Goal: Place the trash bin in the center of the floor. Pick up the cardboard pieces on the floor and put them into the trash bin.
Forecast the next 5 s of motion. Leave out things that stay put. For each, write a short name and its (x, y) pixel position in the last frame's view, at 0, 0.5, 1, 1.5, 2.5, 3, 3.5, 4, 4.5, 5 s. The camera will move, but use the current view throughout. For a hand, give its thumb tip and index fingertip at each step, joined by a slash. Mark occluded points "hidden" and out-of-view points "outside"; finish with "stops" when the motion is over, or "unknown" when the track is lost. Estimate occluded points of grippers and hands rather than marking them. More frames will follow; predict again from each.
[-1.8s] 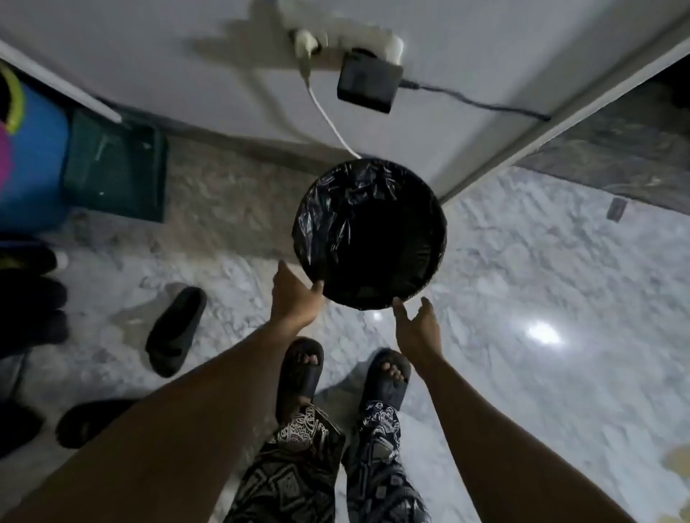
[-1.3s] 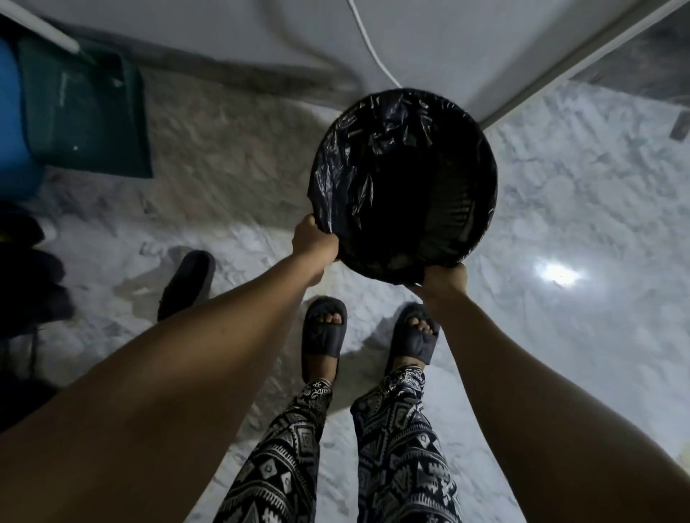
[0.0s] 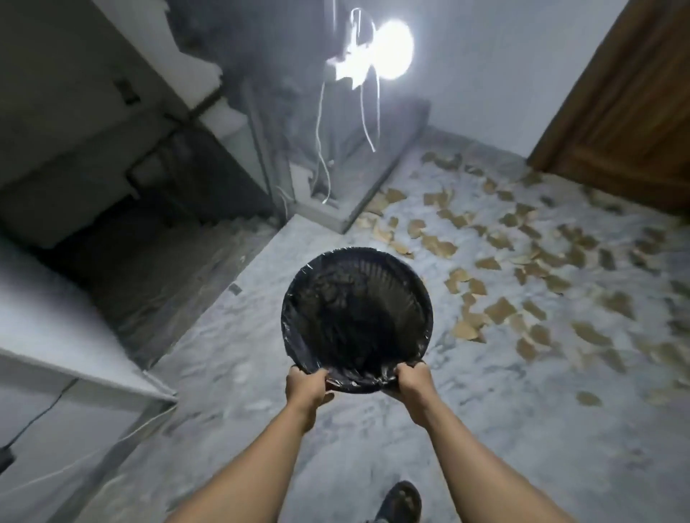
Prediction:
black mesh trash bin with liner: (357, 319) (461, 219) (474, 148) (460, 140) (417, 198) stops
bunch of torn cardboard pieces: hidden hidden (384, 283) (384, 283) (384, 283) (383, 285) (397, 275) (390, 242) (389, 246) (387, 248)
bunch of torn cardboard pieces: hidden hidden hidden (418, 282) (418, 282) (412, 282) (420, 270) (410, 237) (415, 239) (410, 250)
left hand: (328, 368)/(320, 363) (418, 259)/(412, 246) (432, 175)/(433, 163) (431, 165)/(424, 156) (412, 198)/(404, 193) (382, 278)/(399, 274) (394, 273)/(399, 260) (391, 242)/(387, 228) (390, 247)/(387, 233) (389, 249)/(385, 238)
right hand: (394, 372)/(385, 360) (475, 276)/(473, 268) (480, 203)/(503, 205) (465, 185)/(479, 182) (427, 212)/(432, 205) (416, 285)/(413, 273) (422, 273)/(425, 267) (410, 238)/(413, 239) (415, 238)/(420, 236) (409, 253)/(414, 250)

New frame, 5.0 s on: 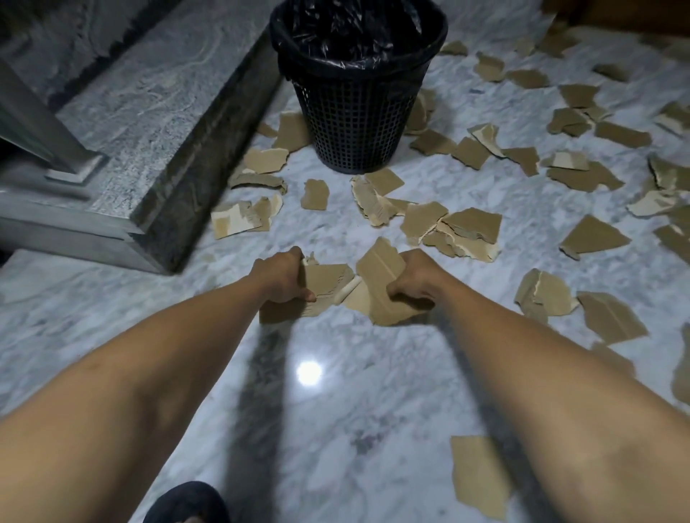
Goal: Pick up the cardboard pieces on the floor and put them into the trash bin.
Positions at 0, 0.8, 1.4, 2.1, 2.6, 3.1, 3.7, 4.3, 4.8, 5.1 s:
bunch of torn cardboard pieces: (313, 290) (329, 292) (336, 287) (343, 288) (356, 285) (386, 272) (394, 271) (328, 241) (272, 235) (289, 239)
bunch of torn cardboard pieces: (383, 284) (389, 328) (396, 327) (407, 261) (416, 266) (455, 243) (462, 257) (422, 247) (377, 261) (373, 263)
left hand: (316, 298)/(297, 265) (333, 297)/(313, 264) (340, 295)/(318, 263) (346, 291)/(327, 261) (352, 286)/(341, 259) (377, 271)/(375, 241) (384, 268)/(383, 236) (324, 242)/(311, 225) (275, 237)/(261, 208) (292, 243)/(278, 217)
right hand: (384, 297)/(392, 278) (376, 346)/(400, 308) (390, 338)/(406, 295) (414, 267)/(411, 246) (412, 269)/(426, 255) (482, 240)/(475, 228) (460, 266)/(456, 226) (428, 261)/(430, 235) (395, 252)/(383, 251) (395, 262)/(382, 252)

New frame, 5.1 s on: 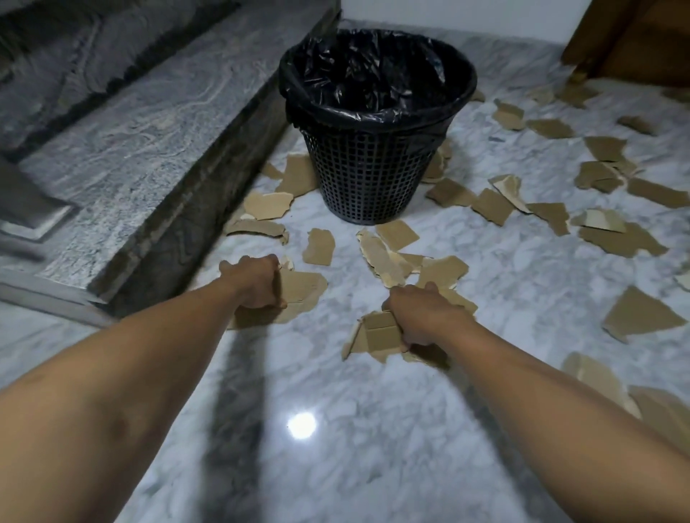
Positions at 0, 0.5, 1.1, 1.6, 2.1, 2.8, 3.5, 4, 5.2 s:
black mesh trash bin with liner: (375, 122) (375, 122) (375, 122) (375, 122) (375, 122) (375, 122) (375, 122) (376, 121) outside
bunch of torn cardboard pieces: (287, 297) (303, 303) (304, 299) (318, 312) (401, 304) (398, 291) outside hidden hidden
bunch of torn cardboard pieces: (383, 336) (383, 286) (372, 294) (450, 278) (445, 298) (456, 289) outside (374, 110) (374, 110)
left hand: (289, 306)/(275, 273) (308, 315)/(290, 273) (291, 301)/(288, 278) (306, 308)/(301, 289) (402, 315)/(387, 284) (388, 286)/(375, 269) outside (339, 54)/(307, 27) outside
right hand: (410, 338)/(394, 325) (377, 293)/(392, 268) (388, 295)/(376, 279) (429, 263)/(449, 260) (441, 288)/(450, 288) (442, 276)/(474, 266) outside (432, 69)/(467, 70) outside

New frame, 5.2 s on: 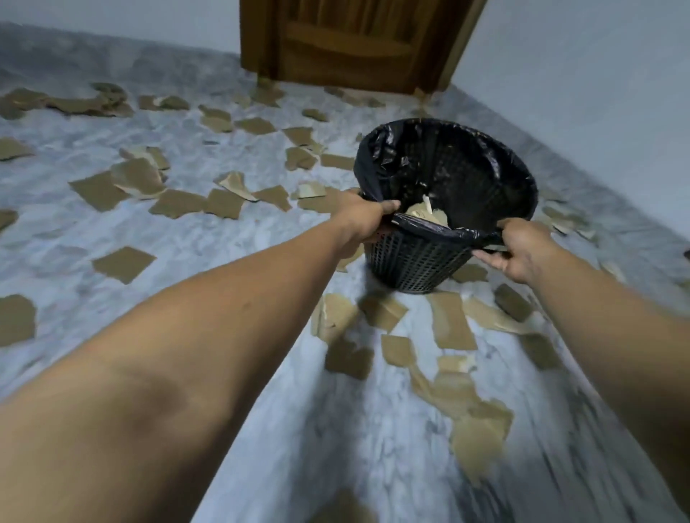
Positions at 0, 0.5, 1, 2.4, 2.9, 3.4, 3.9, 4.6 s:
bunch of torn cardboard pieces: (343, 509) (343, 509) outside (448, 428) (385, 407) (361, 390) (363, 391) (349, 358)
bunch of torn cardboard pieces: (477, 434) (477, 434) (473, 444) (520, 379) (460, 398) (423, 375) (397, 359) (377, 309)
left hand: (399, 204)/(385, 204) (415, 220)/(395, 202) (349, 520)/(385, 471) (460, 435)/(449, 410) (402, 402)/(392, 343) (383, 398)/(360, 356) (369, 370)/(356, 340) (368, 366)/(341, 325)
right hand: (494, 231)/(484, 221) (502, 213)/(490, 233) (489, 451)/(473, 410) (522, 387)/(514, 362) (473, 406)/(464, 375) (436, 378)/(423, 359) (406, 370)/(400, 343) (374, 325)/(388, 304)

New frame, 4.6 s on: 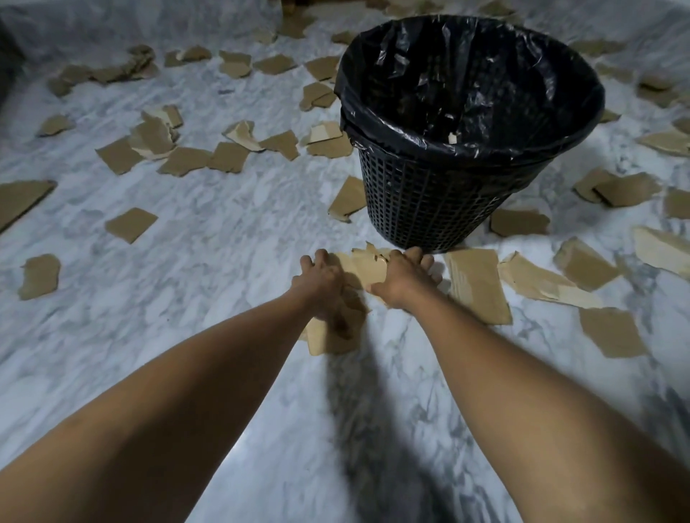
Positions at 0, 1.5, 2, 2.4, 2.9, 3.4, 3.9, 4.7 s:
bunch of torn cardboard pieces: (336, 321) (343, 210) (356, 276) (376, 315) (424, 364) (513, 345) (517, 330) (523, 314)
bunch of torn cardboard pieces: (370, 267) (383, 298) (432, 264) (454, 308) (482, 340) (613, 362) (607, 354) (609, 284)
left hand: (352, 333)/(332, 285) (358, 214)/(341, 209) (363, 270)/(347, 270) (384, 314)/(363, 307) (432, 361)/(428, 344) (518, 324)/(518, 298) (511, 335)/(534, 291) (502, 303)/(541, 234)
right hand: (366, 286)/(390, 261) (411, 303)/(405, 277) (418, 262)/(443, 263) (432, 322)/(474, 290) (477, 372)/(519, 329) (614, 383)/(641, 352) (625, 369)/(611, 330) (621, 303)/(630, 279)

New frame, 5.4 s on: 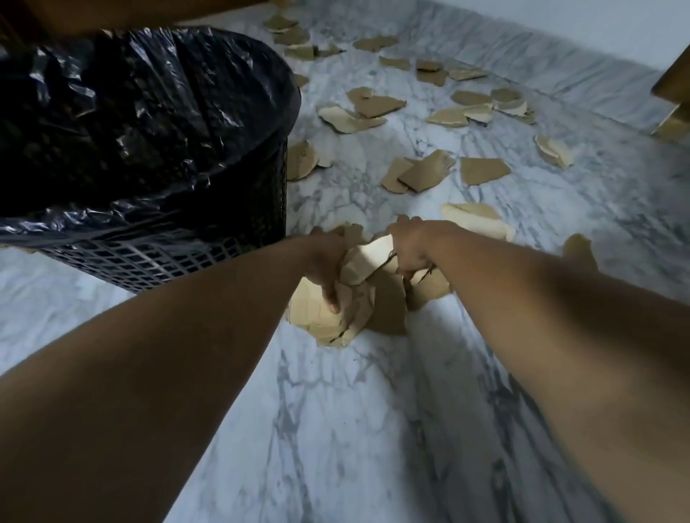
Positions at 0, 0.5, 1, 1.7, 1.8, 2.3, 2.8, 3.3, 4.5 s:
black mesh trash bin with liner: (146, 156) (146, 156) (146, 156) (146, 156) (146, 156) (146, 156) (146, 156) (154, 183) (221, 170)
bunch of torn cardboard pieces: (334, 302) (335, 337) (286, 410) (255, 479) (248, 483) (246, 413) outside (65, 193) hidden
bunch of torn cardboard pieces: (415, 278) (416, 308) (412, 379) (400, 462) (397, 462) (429, 378) outside (144, 185) hidden
left hand: (332, 309)/(343, 250) (337, 352)/(337, 294) (279, 443)/(272, 389) outside/(223, 480) outside/(216, 491) (201, 468)/(215, 432) outside outside (445, 271)/(455, 268)
right hand: (405, 274)/(395, 238) (408, 316)/(380, 248) (400, 411)/(403, 333) (377, 518)/(418, 408) outside/(413, 408) (379, 435)/(418, 330) outside outside/(287, 21) (587, 262)/(588, 266)

